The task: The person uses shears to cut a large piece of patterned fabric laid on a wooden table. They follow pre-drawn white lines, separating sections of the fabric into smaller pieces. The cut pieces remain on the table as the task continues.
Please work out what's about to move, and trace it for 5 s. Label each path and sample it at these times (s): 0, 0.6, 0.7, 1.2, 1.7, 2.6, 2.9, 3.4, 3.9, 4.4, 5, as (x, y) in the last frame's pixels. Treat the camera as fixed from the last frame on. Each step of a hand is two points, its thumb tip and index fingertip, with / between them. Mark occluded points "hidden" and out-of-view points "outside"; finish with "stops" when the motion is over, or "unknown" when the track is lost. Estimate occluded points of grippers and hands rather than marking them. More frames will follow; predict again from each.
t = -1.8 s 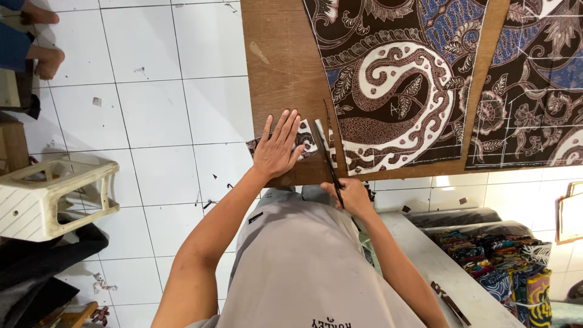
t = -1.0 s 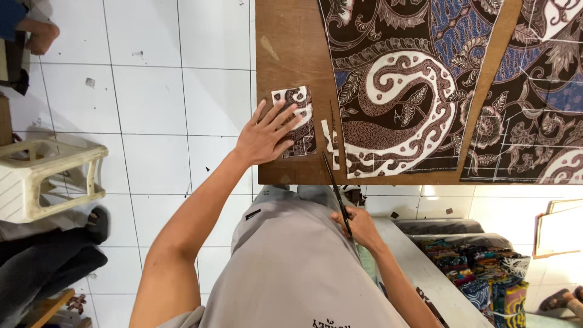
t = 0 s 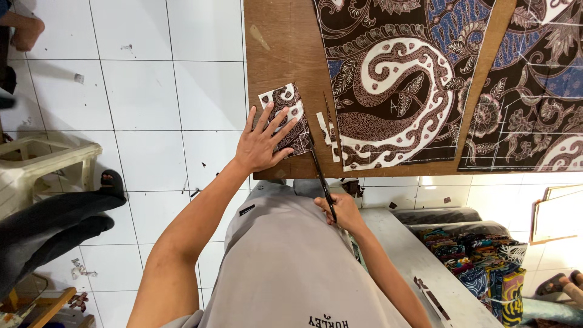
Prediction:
black tailor's shears: (323, 184) (319, 166) (319, 165) (315, 152) (312, 142) (333, 172) (332, 172) (342, 190) (311, 191) (310, 190) (331, 196)
left hand: (294, 149)/(296, 119) (295, 149)/(297, 118) (295, 149)/(296, 118) (295, 149)/(297, 118) (294, 150)/(296, 119) (283, 157)/(300, 133) (285, 158)/(300, 134) (295, 154)/(291, 126) (290, 154)/(293, 129) (290, 154)/(293, 128) (295, 148)/(295, 119)
right hand: (317, 199)/(328, 212) (313, 184)/(323, 197) (311, 178)/(321, 193) (306, 160)/(313, 175) (301, 150)/(311, 164) (339, 191)/(352, 195) (337, 192)/(350, 195) (343, 211)/(352, 218) (308, 210)/(316, 219) (300, 204)/(313, 217) (323, 215)/(325, 222)

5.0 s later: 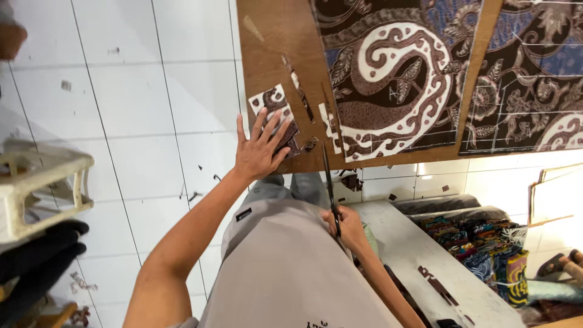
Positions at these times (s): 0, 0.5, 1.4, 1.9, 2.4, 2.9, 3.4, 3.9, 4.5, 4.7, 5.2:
black tailor's shears: (331, 191) (367, 185) (390, 187) (481, 179) (498, 151) (459, 128) (468, 118) (459, 132) (453, 134) (449, 133) (439, 130)
small rectangular batik piece: (275, 121) (268, 114) (278, 120) (501, 147) (562, 89) stops
batik panel with white paisley: (399, 68) (399, 68) (399, 68) (399, 68) (451, 20) (429, 18) (416, 37) (425, 29) (423, 32) (420, 31) (421, 27)
thin batik scrap strips: (329, 125) (330, 150) hidden hidden hidden hidden hidden hidden hidden hidden hidden
left hand: (292, 144)/(290, 115) (330, 171)/(333, 147) (275, 110)/(267, 104) (501, 149)/(507, 124) (438, 103)/(442, 79) (394, 109)/(397, 83) (409, 166)/(401, 154) (415, 139)/(419, 138) (414, 133)/(416, 134) stops
right hand: (324, 211)/(327, 218) (354, 210)/(349, 215) (378, 208)/(367, 212) (465, 198)/(452, 206) (488, 166)/(475, 178) (457, 152)/(464, 158) (483, 142)/(487, 144) (482, 142)/(493, 141) (469, 146)/(483, 142) (469, 145)/(485, 141) (455, 141)/(473, 139)

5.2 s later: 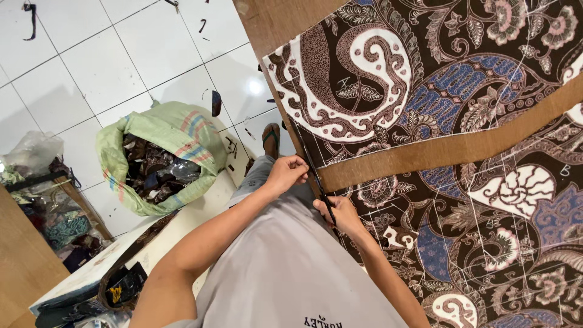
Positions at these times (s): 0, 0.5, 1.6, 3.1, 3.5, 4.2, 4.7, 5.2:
black tailor's shears: (318, 182) (315, 169) (306, 139) (324, 178) (329, 186) (312, 179) (296, 161) (295, 156)
batik panel with white paisley: (396, 82) (401, 82) (411, 90) (356, 74) (334, 68) (259, 49) (253, 43) (253, 40)
left hand: (306, 167)/(307, 170) (308, 170)/(308, 171) (312, 176)/(313, 175) (286, 132)/(295, 112) (302, 126)/(322, 109) (198, 92)/(221, 79) (316, 69)/(336, 50) (316, 70)/(337, 50)
right hand: (316, 201)/(326, 215) (312, 181)/(319, 193) (299, 145)/(309, 162) (311, 195)/(311, 204) (311, 190)/(304, 202) (295, 184)/(291, 199) (285, 175)/(283, 186) (282, 172)/(282, 185)

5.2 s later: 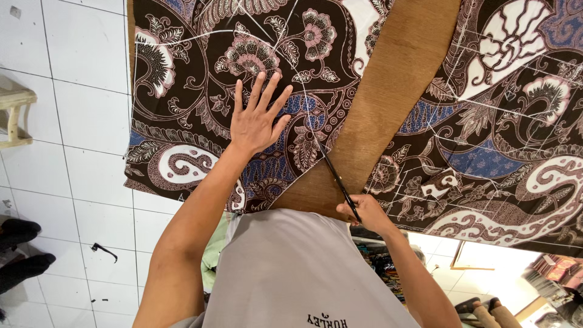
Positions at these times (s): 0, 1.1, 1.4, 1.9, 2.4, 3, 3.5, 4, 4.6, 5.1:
black tailor's shears: (339, 182) (325, 163) (322, 153) (327, 139) (331, 106) (335, 79) (333, 58) (328, 41) (327, 21) (304, 12)
left hand: (290, 115)/(291, 85) (290, 113)/(291, 83) (291, 112)/(292, 81) (294, 112)/(295, 80) (292, 112)/(293, 79) (288, 105)/(285, 74) (198, 67)/(171, 39) (205, 68)/(175, 35) (212, 67)/(179, 32) (214, 66)/(177, 32)
right hand: (338, 206)/(347, 215) (319, 184)/(327, 197) (316, 170)/(322, 183) (320, 155)/(327, 169) (329, 129)/(343, 141) (340, 107)/(355, 115) (342, 85)/(365, 88) (337, 62)/(366, 67) (341, 38)/(369, 30) (311, 28)/(343, 18)

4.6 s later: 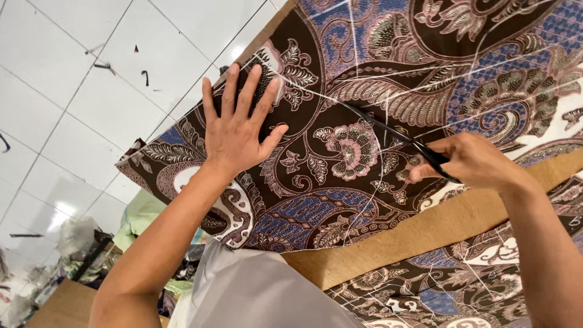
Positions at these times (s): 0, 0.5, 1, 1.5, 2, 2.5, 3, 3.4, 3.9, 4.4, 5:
black tailor's shears: (407, 139) (398, 127) (380, 121) (356, 117) (336, 111) (409, 172) (385, 224) (371, 205) (372, 202) (355, 224) (307, 229)
batik panel with white paisley: (255, 171) (255, 171) (255, 171) (255, 171) (255, 171) (255, 171) (255, 171) (255, 171) (241, 125) (228, 108) (244, 107)
batik panel with pointed tip: hidden hidden hidden hidden hidden (480, 62) (453, 11) outside outside stops
left hand: (287, 127)/(277, 80) (290, 128)/(274, 78) (293, 125)/(276, 76) (294, 126)/(277, 75) (293, 125)/(276, 75) (300, 127)/(294, 100) (453, 71)/(501, 17) outside (285, 72)/(275, 27) (282, 153)/(311, 129) (235, 172)/(261, 152)
right hand: (417, 174)/(434, 168) (402, 157)/(424, 152) (382, 153)/(404, 150) (357, 153)/(379, 155) (333, 148)/(359, 156) (387, 184)/(396, 185) (364, 225)/(358, 226) (350, 206)/(346, 211) (352, 202)/(348, 204) (334, 225)/(329, 222) (287, 241)/(288, 247)

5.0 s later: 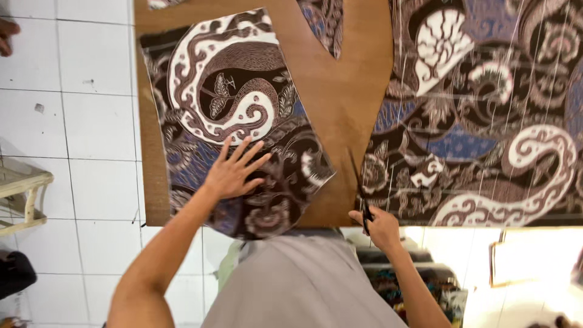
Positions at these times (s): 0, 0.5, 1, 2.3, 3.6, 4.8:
black tailor's shears: (362, 193) (342, 219) (347, 205) (345, 192) (375, 189) (407, 138)
batik panel with white paisley: (232, 128) (234, 127) (242, 128) (242, 128) (245, 122) (244, 154)
left hand: (263, 180)/(269, 152) (322, 182)/(329, 157) (324, 182)/(326, 152) (323, 182)/(319, 159) (334, 174)/(333, 149) (250, 154)/(238, 130)
right hand: (351, 213)/(361, 223) (345, 242)/(349, 247) (343, 226)/(354, 236) (339, 210)/(352, 223) (362, 208)/(369, 217) (384, 161)/(408, 164)

